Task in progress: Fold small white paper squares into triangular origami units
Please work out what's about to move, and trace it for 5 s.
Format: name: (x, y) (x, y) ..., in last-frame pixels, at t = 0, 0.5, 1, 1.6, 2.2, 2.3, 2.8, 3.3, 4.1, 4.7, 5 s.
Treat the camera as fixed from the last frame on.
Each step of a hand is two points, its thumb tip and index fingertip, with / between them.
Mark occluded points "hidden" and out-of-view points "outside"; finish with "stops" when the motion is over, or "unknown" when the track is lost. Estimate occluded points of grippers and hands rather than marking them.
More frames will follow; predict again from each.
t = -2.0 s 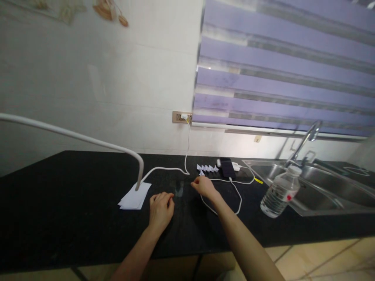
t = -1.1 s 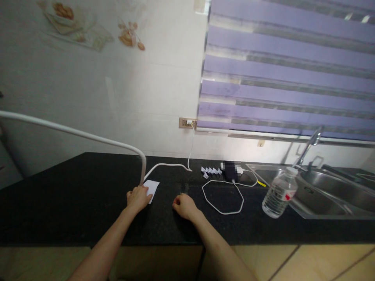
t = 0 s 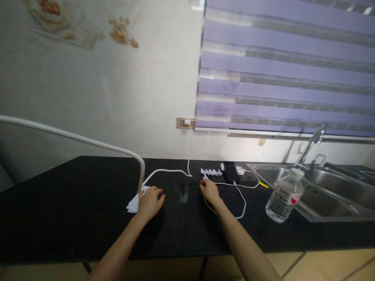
folded white paper origami unit: (205, 177) (202, 178) (181, 190) (184, 193) (182, 194) (181, 194) (181, 195) (181, 200) stops
left hand: (163, 195)/(163, 193) (180, 193)/(181, 192) (179, 192)/(180, 190) (182, 196)/(181, 194) (182, 198)/(180, 198) (181, 198)/(180, 198) (182, 198)/(181, 197) (180, 203)/(181, 202) (181, 204)/(182, 205) stops
right hand: (202, 185)/(201, 185) (205, 180)/(203, 181) (183, 194)/(182, 195) (183, 197)/(180, 200) (184, 199)/(179, 198) (184, 197)/(180, 195) (187, 192)/(182, 192) (184, 201)/(180, 201) (185, 201)/(182, 202) (184, 200)/(182, 204) (185, 202)/(183, 205)

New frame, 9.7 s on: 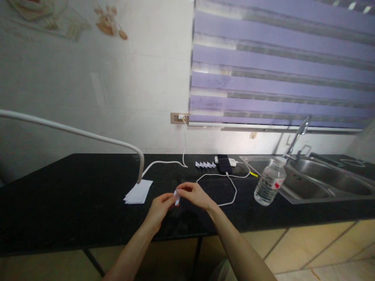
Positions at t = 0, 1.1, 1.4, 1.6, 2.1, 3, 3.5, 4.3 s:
folded white paper origami unit: (176, 197) (167, 188) (167, 188) (168, 188) (169, 188) (168, 188) (169, 188) (171, 189)
left hand: (179, 197)/(179, 197) (168, 190)/(167, 190) (167, 192)/(167, 191) (167, 192)/(167, 190) (168, 189)/(168, 188) (167, 188)/(169, 188) (168, 191)/(171, 188) (168, 192)/(171, 190)

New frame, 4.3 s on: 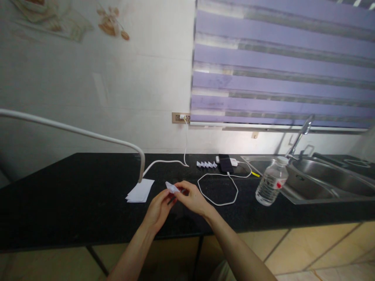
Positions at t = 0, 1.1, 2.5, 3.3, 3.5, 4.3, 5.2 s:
folded white paper origami unit: (172, 188) (173, 191) (177, 195) (176, 193) (175, 194) (177, 198) (183, 179)
left hand: (170, 191)/(173, 189) (170, 192)/(173, 191) (174, 196)/(177, 197) (174, 195)/(177, 193) (174, 196)/(177, 193) (177, 195)/(181, 194) (181, 176)/(182, 176)
right hand: (176, 193)/(172, 187) (179, 191)/(175, 194) (182, 191)/(180, 196) (179, 194)/(180, 197) (180, 190)/(179, 197) (180, 198)/(179, 197) (228, 166)/(225, 161)

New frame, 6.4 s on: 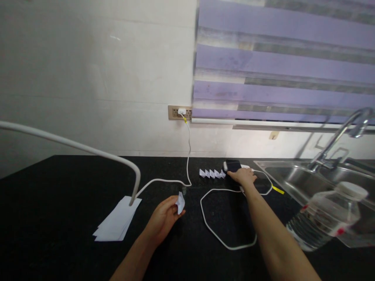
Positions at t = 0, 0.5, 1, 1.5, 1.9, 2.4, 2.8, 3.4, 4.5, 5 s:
folded white paper origami unit: (180, 203) (181, 203) (180, 205) (180, 206) (180, 206) (180, 205) (180, 205) (180, 201) (170, 240) (174, 229)
left hand: (178, 199)/(180, 199) (179, 200)/(181, 199) (179, 201)/(181, 202) (179, 201)/(182, 202) (179, 201)/(182, 201) (179, 201)/(182, 201) (180, 201)/(182, 201) (178, 200)/(180, 199) (168, 235)/(171, 236) (169, 235)/(171, 236)
right hand: (228, 171)/(244, 171) (241, 171)/(244, 171) (242, 173)/(236, 168) (246, 171)/(240, 164) (245, 182)/(236, 175) (246, 181)/(239, 176) (249, 184)/(243, 181) (217, 202)/(206, 195) (176, 237)/(172, 238) (177, 230)/(173, 231)

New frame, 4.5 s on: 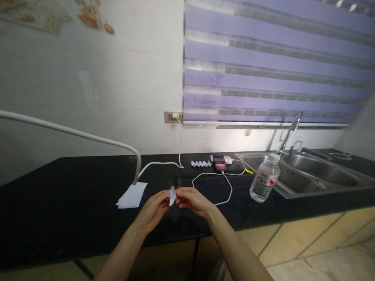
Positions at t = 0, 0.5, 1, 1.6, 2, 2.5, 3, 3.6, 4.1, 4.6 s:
folded white paper origami unit: (172, 196) (174, 194) (177, 204) (178, 205) (178, 206) (179, 206) (175, 206) (180, 190) stops
left hand: (171, 193)/(173, 194) (171, 197)/(172, 199) (170, 206)/(175, 206) (171, 204)/(176, 208) (171, 203)/(175, 207) (178, 209)/(180, 209) (167, 205)/(171, 204) (172, 197)/(176, 194) (178, 193)/(178, 192) (178, 195)/(178, 194)
right hand: (176, 193)/(173, 196) (176, 194)/(174, 196) (182, 198)/(177, 197) (177, 202)/(177, 204) (178, 203)/(180, 203) (180, 202)/(180, 203) (176, 204)/(179, 202) (182, 192)/(181, 196) (180, 191)/(181, 196) (181, 194)/(181, 199)

